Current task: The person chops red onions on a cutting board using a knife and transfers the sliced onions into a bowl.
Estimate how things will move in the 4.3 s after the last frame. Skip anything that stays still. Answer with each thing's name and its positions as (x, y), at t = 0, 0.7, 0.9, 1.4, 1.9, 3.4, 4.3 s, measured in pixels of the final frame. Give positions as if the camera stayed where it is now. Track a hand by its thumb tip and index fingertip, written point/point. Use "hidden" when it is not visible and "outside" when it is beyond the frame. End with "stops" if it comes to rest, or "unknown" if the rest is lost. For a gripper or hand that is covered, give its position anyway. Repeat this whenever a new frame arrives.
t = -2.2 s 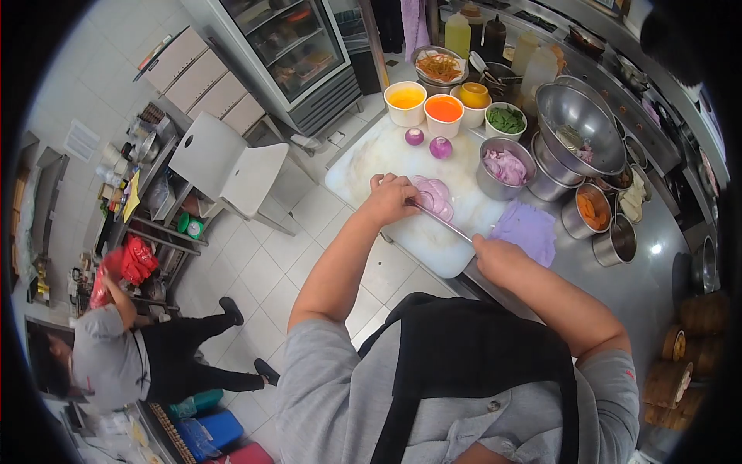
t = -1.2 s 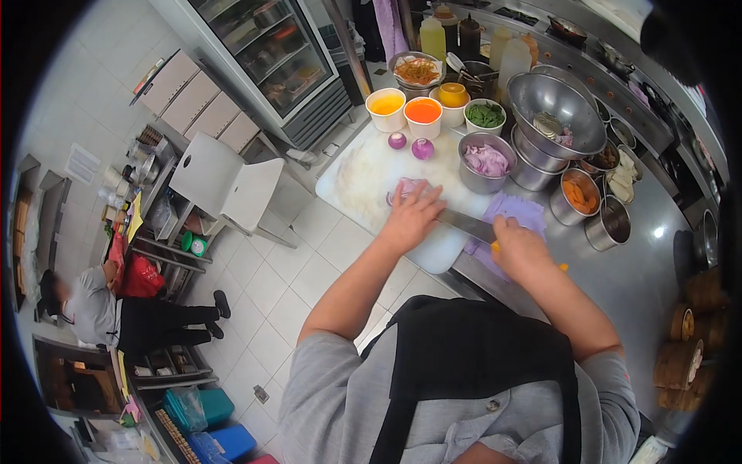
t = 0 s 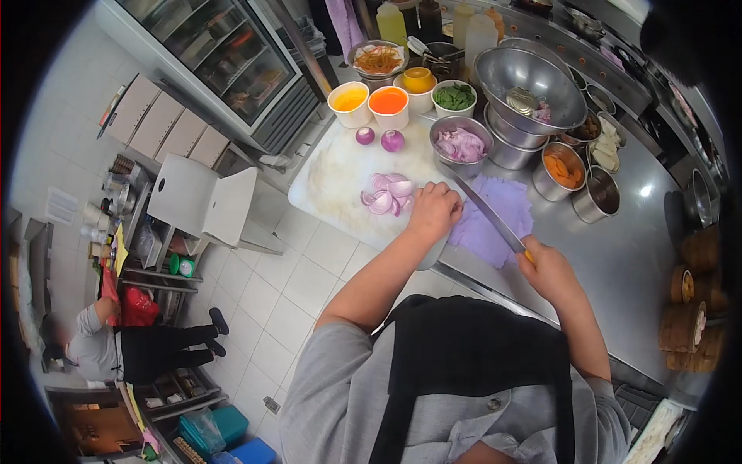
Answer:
chef's knife with yellow handle: (501, 227) (444, 237) (434, 239) (422, 243) (512, 212) (502, 240) (418, 243)
pile of red onion slices: (388, 194) (394, 188) (393, 189) (369, 185) (451, 117) hidden hidden
left hand: (454, 208)/(455, 202) (415, 178)/(379, 161) (412, 180)/(386, 163) (372, 177)/(363, 171) (455, 108)/(444, 99) (367, 177)/(357, 172) (329, 184)/(325, 178)
right hand: (520, 255)/(528, 247) (452, 240)/(444, 220) (440, 240)/(434, 219) (428, 245)/(419, 221) (525, 218)/(510, 189) (533, 265)/(521, 236) (441, 252)/(420, 231)

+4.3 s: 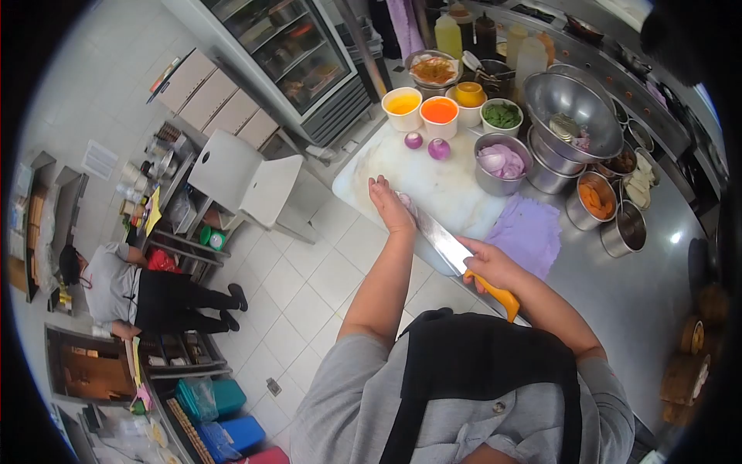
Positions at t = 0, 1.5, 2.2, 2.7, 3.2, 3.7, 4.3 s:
chef's knife with yellow handle: (450, 248) (570, 266) (463, 217) (427, 211) (423, 208) (412, 201) (406, 196)
large peeled red onion: (438, 148) hidden (402, 195) stops
left hand: (374, 180)/(370, 174) (448, 136)/(438, 120) (413, 200)/(390, 186) (406, 202)/(389, 183) stops
right hand: (470, 260)/(454, 237) (585, 297)/(581, 266) (480, 236)/(486, 230) (451, 233)/(456, 227) (451, 232)/(452, 224) (442, 221)/(439, 214) (427, 217)/(426, 210)

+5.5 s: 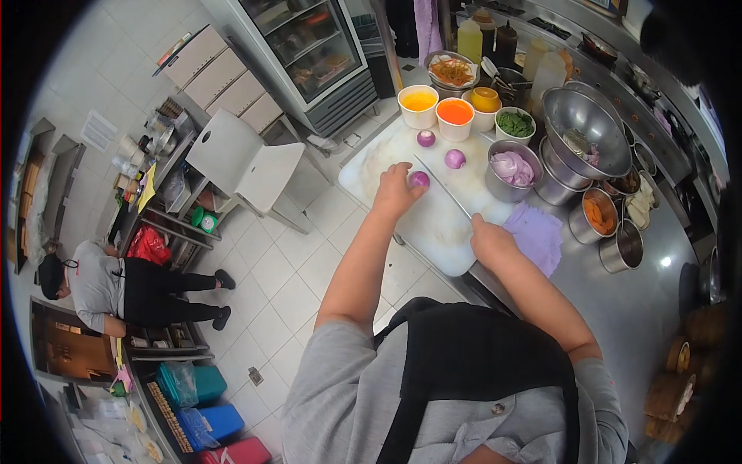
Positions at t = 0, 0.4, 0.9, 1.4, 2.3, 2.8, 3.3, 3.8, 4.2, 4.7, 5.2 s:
chef's knife with yellow handle: (458, 203) (459, 203) (458, 203) (455, 205) (459, 206) (454, 200) (450, 194) (447, 192) (444, 191) (448, 195) (451, 202)
left hand: (421, 186)/(409, 164) (423, 188)/(411, 170) (411, 184)/(410, 174) (334, 253)/(322, 248) (420, 185)/(414, 168) stops
right hand: (481, 233)/(480, 226) (483, 235)/(480, 224) (483, 235)/(480, 225) (481, 236)/(477, 224) (486, 238)/(469, 198) (488, 234)/(465, 201) (481, 226)/(457, 193) (478, 221)/(453, 188) (474, 220)/(450, 189) (481, 227)/(455, 192) (486, 239)/(461, 204)

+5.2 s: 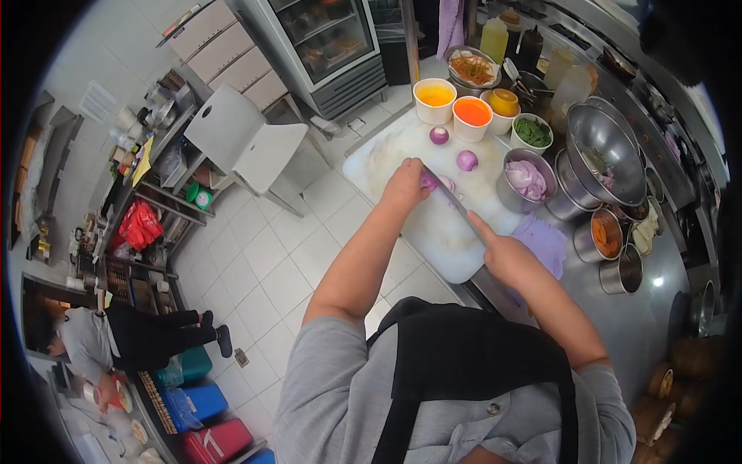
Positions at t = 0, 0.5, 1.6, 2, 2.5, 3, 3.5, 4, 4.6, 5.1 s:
chef's knife with yellow handle: (461, 209) (454, 204) (448, 199) (440, 191) (449, 204) (446, 201) (439, 198) (447, 205) (439, 196) (459, 224)
right hand: (494, 252)/(472, 212) (485, 242)/(462, 205) (478, 235)/(457, 195) (464, 225)/(443, 187) (475, 246)/(458, 203) (472, 240)/(454, 199) (462, 227)/(442, 189) (473, 246)/(455, 203) (461, 230)/(447, 189) (487, 267)/(470, 223)

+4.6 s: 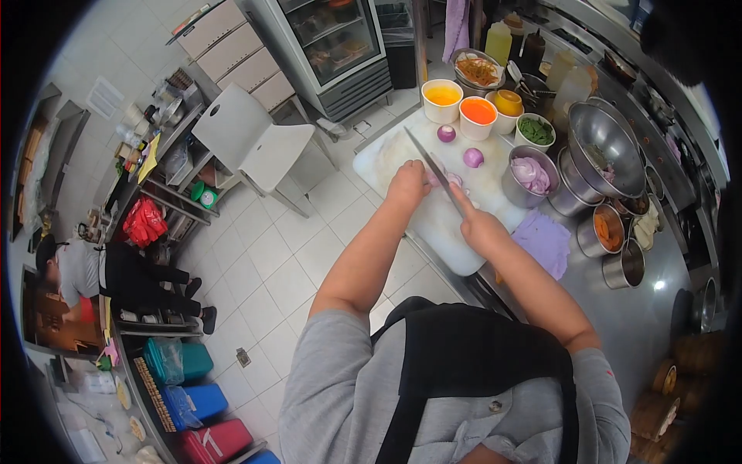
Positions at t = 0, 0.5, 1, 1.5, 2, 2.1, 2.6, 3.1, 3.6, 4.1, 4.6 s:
chef's knife with yellow handle: (448, 189) (467, 216) (458, 205) (453, 203) (488, 205) (489, 212) (514, 241) (488, 238) (465, 239) (481, 235) (571, 248)
large peeled red onion: (441, 181) (447, 184) (448, 183) (450, 185) (458, 191) (460, 195) (458, 194) (457, 194) (444, 186) (454, 164) (536, 151)
left hand: (427, 186)/(419, 170) (422, 180)/(434, 158) (423, 185)/(432, 174) (426, 188)/(434, 179) (432, 179)/(439, 141) (448, 196)/(468, 160) (450, 184)/(459, 177) (466, 174)/(452, 159) (461, 181)/(443, 161) (465, 159)/(460, 149) (550, 145)/(542, 139)
right hand: (469, 223)/(455, 182) (495, 257)/(478, 214) (486, 249)/(469, 208) (480, 245)/(460, 204) (509, 246)/(501, 202) (504, 243)/(502, 199) (538, 284)/(533, 247) (499, 254)/(494, 230) (471, 247)/(467, 221) (487, 245)/(479, 215) (572, 265)/(574, 231)

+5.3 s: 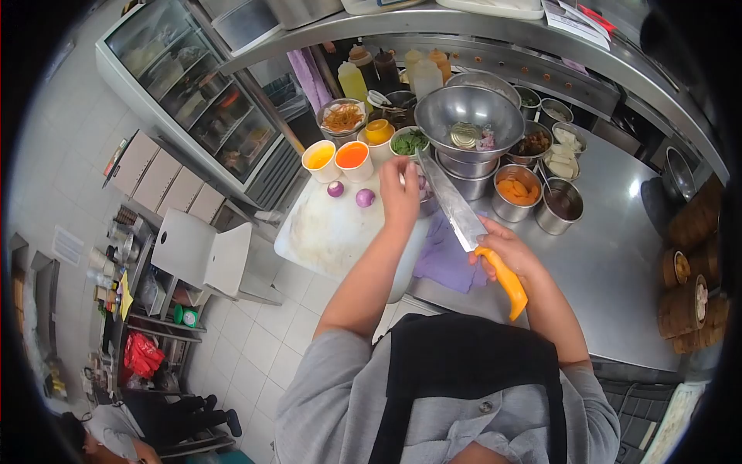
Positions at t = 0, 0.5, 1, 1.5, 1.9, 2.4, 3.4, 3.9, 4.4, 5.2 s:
chef's knife with yellow handle: (466, 227) (460, 220) (485, 238) (450, 255) (402, 255) (376, 245) (359, 240) (361, 245) (351, 241) (345, 238)
red onion half: (365, 198) (365, 198) (365, 198) (364, 198) (338, 235) stops
left hand: (415, 165)/(403, 154) (407, 187)/(407, 181) (389, 170)/(382, 161) (370, 202)/(359, 188) (342, 236)/(324, 235) (338, 241)/(329, 228) (337, 242)/(329, 228) (338, 242)/(328, 228) stops
right hand: (479, 239)/(467, 217) (477, 247)/(465, 215) (501, 271)/(497, 235) (476, 287)/(468, 255) (423, 279)/(408, 247) (404, 264)/(382, 239) (393, 257)/(362, 235) (398, 264)/(366, 241) (387, 260)/(358, 238) (381, 255)/(351, 235)

